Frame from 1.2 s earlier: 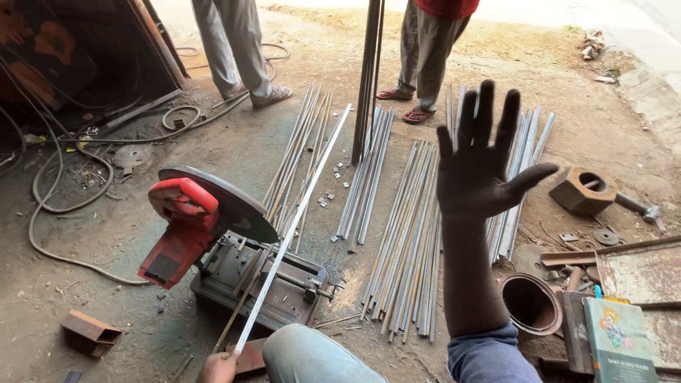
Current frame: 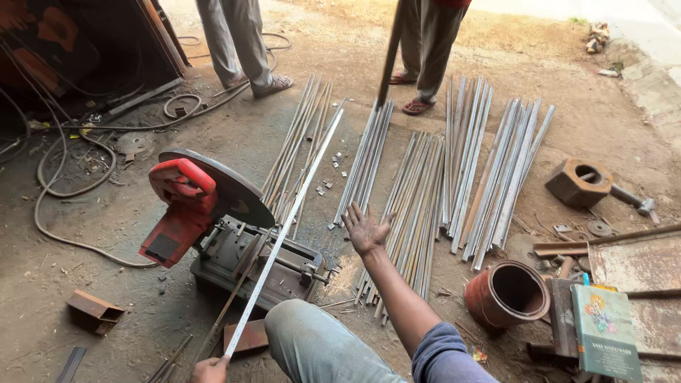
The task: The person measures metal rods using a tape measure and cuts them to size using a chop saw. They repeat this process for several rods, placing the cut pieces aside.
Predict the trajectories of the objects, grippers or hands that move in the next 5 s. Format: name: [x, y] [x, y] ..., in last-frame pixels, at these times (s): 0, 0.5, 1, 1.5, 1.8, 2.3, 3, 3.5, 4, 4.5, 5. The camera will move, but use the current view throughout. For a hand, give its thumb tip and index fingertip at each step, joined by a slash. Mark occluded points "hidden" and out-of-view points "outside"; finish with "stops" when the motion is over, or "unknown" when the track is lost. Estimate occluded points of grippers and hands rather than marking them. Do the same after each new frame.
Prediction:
blue tape measure with white blade: [283, 234] [287, 235] [286, 223] [298, 203] [297, 205] [311, 197] [303, 212] [304, 208] [311, 205] [300, 230] [291, 227]
left hand: [229, 353]/[228, 363] [237, 355]/[232, 364] [235, 352]/[235, 363] [242, 345]/[239, 355] [239, 349]/[237, 357] [241, 352]/[236, 356] [243, 349]/[238, 353] [240, 354]/[236, 359] [241, 350]/[236, 356] [237, 346]/[231, 354] [236, 347]/[231, 354]
right hand: [398, 217]/[369, 206] [396, 210]/[364, 198] [446, 171]/[405, 130] [412, 151]/[386, 131] [342, 205]/[335, 207] [408, 153]/[366, 125] [390, 195]/[373, 198] [361, 166]/[359, 167] [319, 228]/[314, 234] [297, 234]/[298, 236] [289, 234]/[291, 234]

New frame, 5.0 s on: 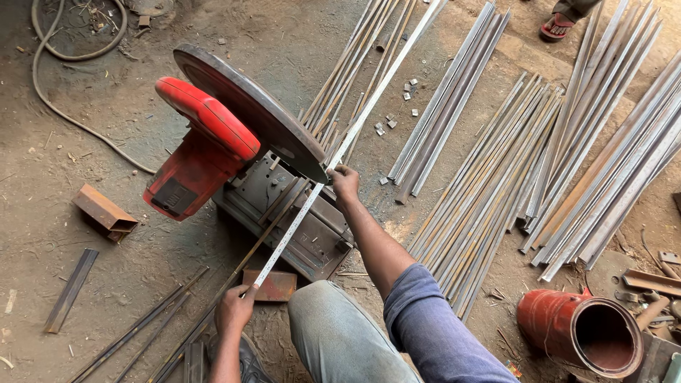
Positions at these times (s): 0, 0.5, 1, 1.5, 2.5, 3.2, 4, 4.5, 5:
blue tape measure with white blade: [333, 165] [334, 165] [334, 164] [303, 179] [302, 186] [370, 169] [313, 258] [273, 320] [273, 320]
left hand: [256, 287]/[248, 288] [257, 285]/[250, 287] [255, 286]/[248, 288] [244, 272]/[236, 276] [247, 271]/[235, 274] [275, 276]/[267, 273] [275, 264]/[264, 263] [212, 302]/[196, 296] [200, 328]/[186, 333]
right hand: [328, 170]/[329, 170] [329, 170]/[329, 171] [329, 170]/[328, 171] [341, 186]/[340, 171] [331, 215]/[326, 207] [358, 168]/[340, 172] [292, 248]/[290, 253] unknown

